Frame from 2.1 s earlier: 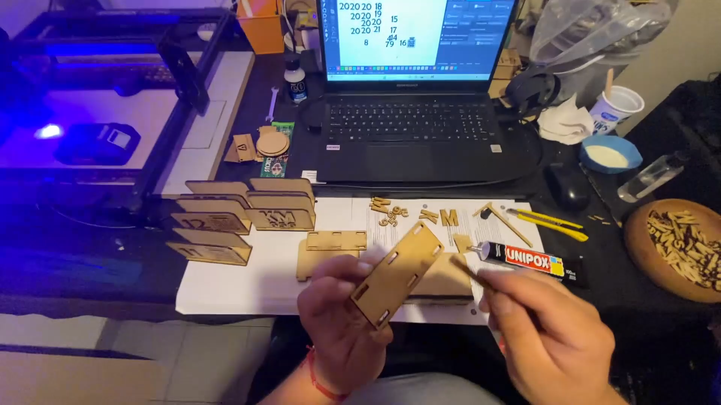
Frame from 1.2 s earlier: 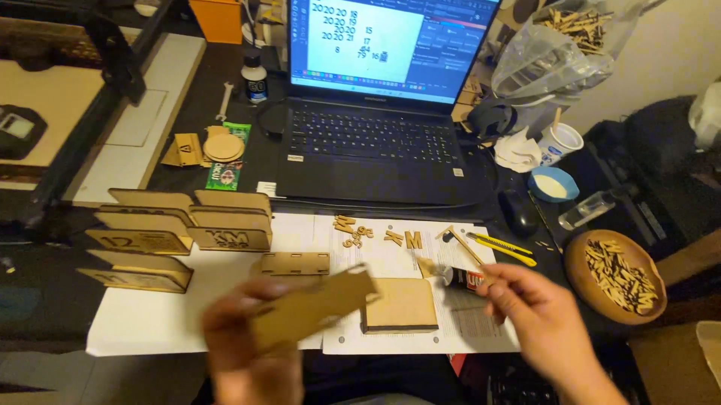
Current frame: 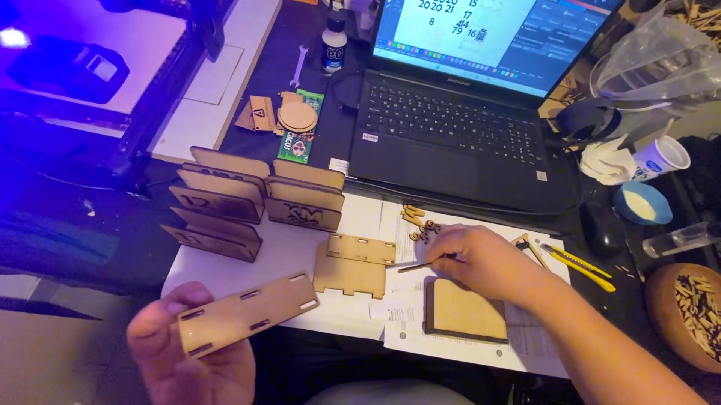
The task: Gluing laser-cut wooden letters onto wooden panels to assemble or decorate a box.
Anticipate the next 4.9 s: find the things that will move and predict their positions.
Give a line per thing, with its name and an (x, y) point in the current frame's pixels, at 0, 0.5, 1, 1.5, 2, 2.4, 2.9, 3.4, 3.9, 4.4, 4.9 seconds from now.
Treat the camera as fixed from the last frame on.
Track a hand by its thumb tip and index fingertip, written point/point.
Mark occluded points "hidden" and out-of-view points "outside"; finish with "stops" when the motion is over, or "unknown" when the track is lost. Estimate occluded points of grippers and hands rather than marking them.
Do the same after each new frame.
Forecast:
slotted wooden base strip: (249, 315) (242, 323) (273, 304) (289, 319) (299, 330) (365, 329) (387, 350) (389, 353) (395, 344) (411, 330) (439, 356)
slotted wooden base strip: (360, 249) (360, 249) (360, 249) (360, 249) (353, 249) (385, 270) (397, 323) (392, 334) (395, 335) (411, 323) (439, 351)
thin wooden glue applicator stick: (421, 266) (420, 261) (520, 268) hidden hidden hidden (520, 276) stops
left hand: (179, 379)/(173, 312) (178, 371)/(171, 320) (210, 316)/(223, 299) (231, 356)/(227, 307) (251, 358)/(246, 315) (328, 347)/(318, 309) (342, 349)/(336, 310) (337, 355)/(337, 312) (335, 362)/(334, 306) (379, 355)/(374, 293) (402, 361)/(400, 340)
right hand: (437, 265)/(432, 271) (438, 261)/(429, 263) (539, 276)/(535, 275) (404, 266)/(391, 241) (386, 252)/(399, 252) (439, 291)/(452, 292) (428, 355)/(431, 331) (426, 379)/(428, 346) (436, 375)/(436, 343) (451, 356)/(446, 336) (466, 365)/(470, 337)

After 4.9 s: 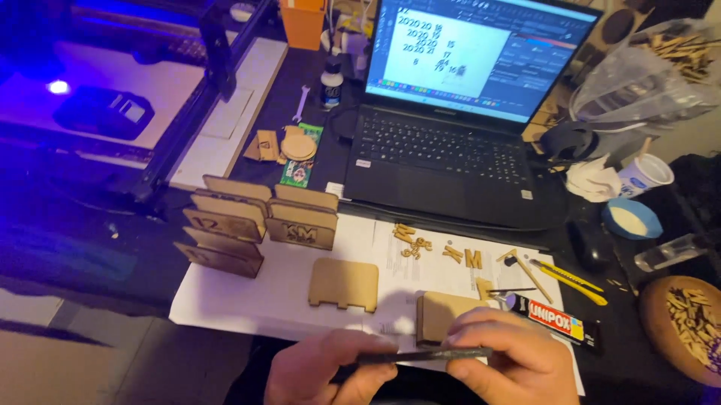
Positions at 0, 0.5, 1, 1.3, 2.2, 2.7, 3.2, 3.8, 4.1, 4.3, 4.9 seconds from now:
slotted wooden base strip: (424, 359) (441, 380) outside outside (534, 396) (549, 370) (559, 370) (529, 355) (531, 357) (535, 356) (541, 363)
slotted wooden base strip: (424, 354) (437, 371) (492, 387) (514, 393) (522, 381) (542, 357) (554, 356) (521, 343) (518, 340) (521, 339) (528, 348)
left hand: (390, 364)/(387, 344) (409, 377)/(406, 367) outside/(485, 382) outside/(510, 393) (511, 393)/(511, 373) (485, 354)/(493, 353) (500, 363)/(500, 353) (481, 350)/(482, 330) (473, 341)/(479, 322) (480, 344)/(485, 323) (497, 354)/(495, 334)
right hand: (449, 367)/(453, 341) (466, 384)/(467, 354) outside/(516, 377) outside/(533, 385) (541, 398)/(537, 372) (566, 377)/(564, 343) (598, 375)/(586, 342) (571, 373)/(576, 344) (601, 373)/(592, 348) (602, 373)/(595, 347) (599, 378)/(597, 352)

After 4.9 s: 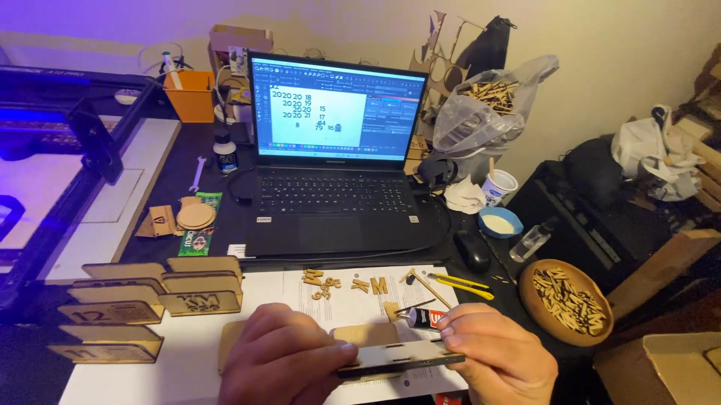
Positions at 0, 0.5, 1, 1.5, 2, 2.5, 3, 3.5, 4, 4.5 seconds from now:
slotted wooden base strip: (400, 363) (416, 327) (407, 325) (376, 330) (345, 294) (339, 285) (326, 310) (321, 305) (323, 313) (295, 312)
slotted wooden base strip: (400, 354) (412, 325) (403, 323) (376, 324) (345, 292) (339, 284) (326, 312) (321, 307) (323, 315) (295, 314)
rounded wooden panel with tabs: (232, 341) (232, 341) (232, 341) (232, 341) (232, 341) (232, 341) (232, 341) (232, 341) (253, 316) (224, 339)
left hand: (351, 365)/(354, 348) (385, 377)/(370, 316) (362, 355)/(339, 330) (349, 334)/(340, 334) (324, 309)/(327, 273) (313, 293)/(317, 283) (317, 322)/(320, 298) (297, 316)/(300, 302) (244, 371)/(262, 318) (218, 389)/(236, 330)
right hand: (452, 362)/(449, 341) (449, 321)/(439, 301) (438, 331)/(432, 313) (414, 332)/(415, 321) (372, 290)/(377, 297) (369, 271)/(367, 280) (408, 291)/(402, 282) (351, 311)/(347, 292) (343, 309)/(350, 304) (316, 299)/(326, 303)

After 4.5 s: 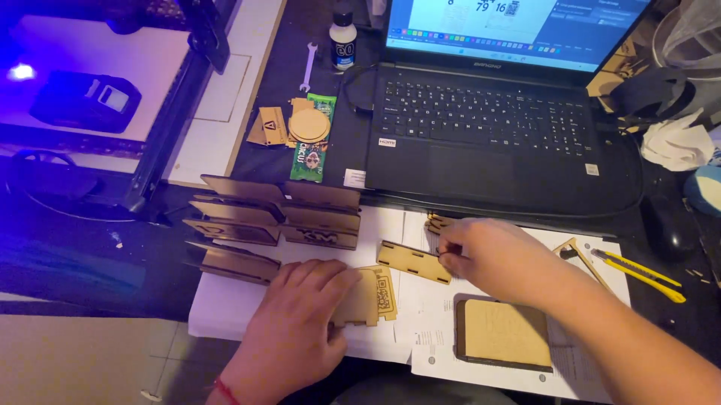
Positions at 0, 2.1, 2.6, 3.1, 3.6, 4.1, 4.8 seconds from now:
slotted wooden base strip: (415, 262) (392, 258) stops
slotted wooden base strip: (415, 264) (391, 260) stops
thin wooden glue applicator stick: hidden (568, 288) (568, 288) (568, 288) (554, 287) stops
rounded wooden panel with tabs: (351, 298) (319, 295) stops
left hand: (335, 333)/(357, 278) outside (412, 371)/(409, 365) (427, 320)/(422, 313) (437, 302)/(432, 293) outside/(552, 404) (544, 400)/(555, 359)

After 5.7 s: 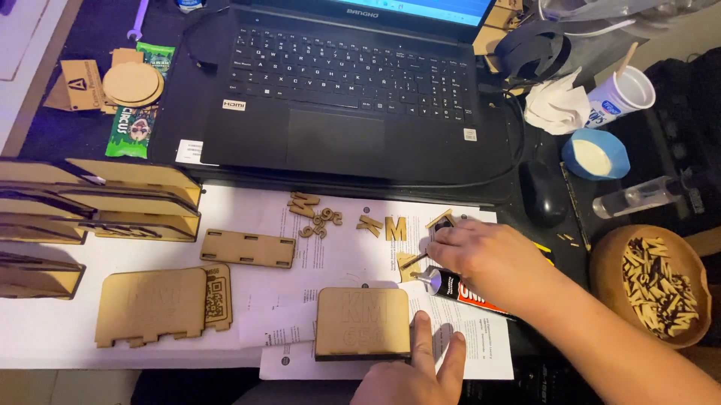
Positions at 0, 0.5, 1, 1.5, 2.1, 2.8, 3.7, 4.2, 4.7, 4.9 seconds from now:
thin wooden glue applicator stick: (417, 259) (415, 254) (455, 241) (478, 255) (512, 323) (508, 346) (514, 338) (443, 312) (442, 316) (437, 328)
wooden letter K: (370, 226) (370, 226) (370, 226) (370, 226) (370, 226) (370, 226) (373, 228) (377, 260) (385, 315) (384, 336)
left hand: (427, 383)/(454, 345) (425, 385)/(452, 338) (427, 360)/(446, 328) (419, 357)/(394, 358) (291, 237)/(282, 255) (278, 219)/(295, 224) (353, 227)/(352, 232) (379, 278)/(365, 277) (364, 342)/(346, 355) (355, 350)/(349, 370)
right hand: (464, 261)/(427, 248) (461, 260)/(430, 246) (469, 254)/(459, 262) (497, 290)/(487, 292) (512, 345)/(502, 341) (508, 379)/(493, 365) (511, 369)/(502, 358) (461, 338)/(456, 318) (456, 337)/(460, 315) (469, 345)/(475, 321)

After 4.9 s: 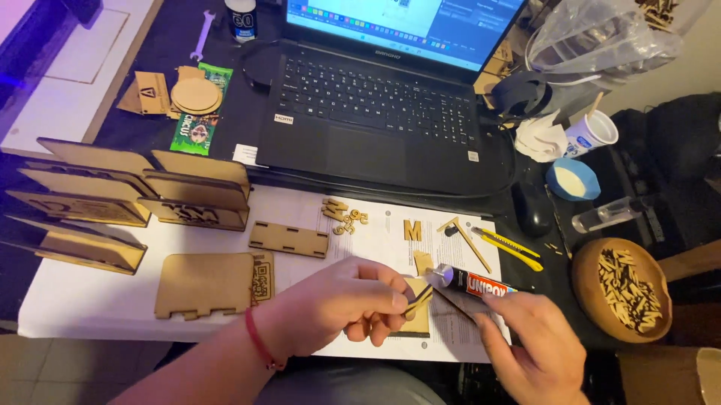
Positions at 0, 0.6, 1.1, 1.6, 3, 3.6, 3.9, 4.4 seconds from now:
wooden letter K: (418, 300) (403, 321) (391, 295) (382, 293) (379, 287) (380, 293) stops
left hand: (400, 305)/(393, 325) (392, 311)/(378, 338) (369, 346)/(365, 277) (367, 352)/(370, 284) (366, 344)/(375, 292) (376, 282)/(352, 295) (381, 283)/(355, 291) (380, 289)/(364, 283)
right hand: (480, 319)/(486, 298) (421, 325)/(421, 307) (392, 317)/(406, 312) (378, 311)/(394, 307) (392, 305)/(389, 280) (387, 292)/(382, 275) (386, 290)/(384, 293) (379, 291)/(384, 290)

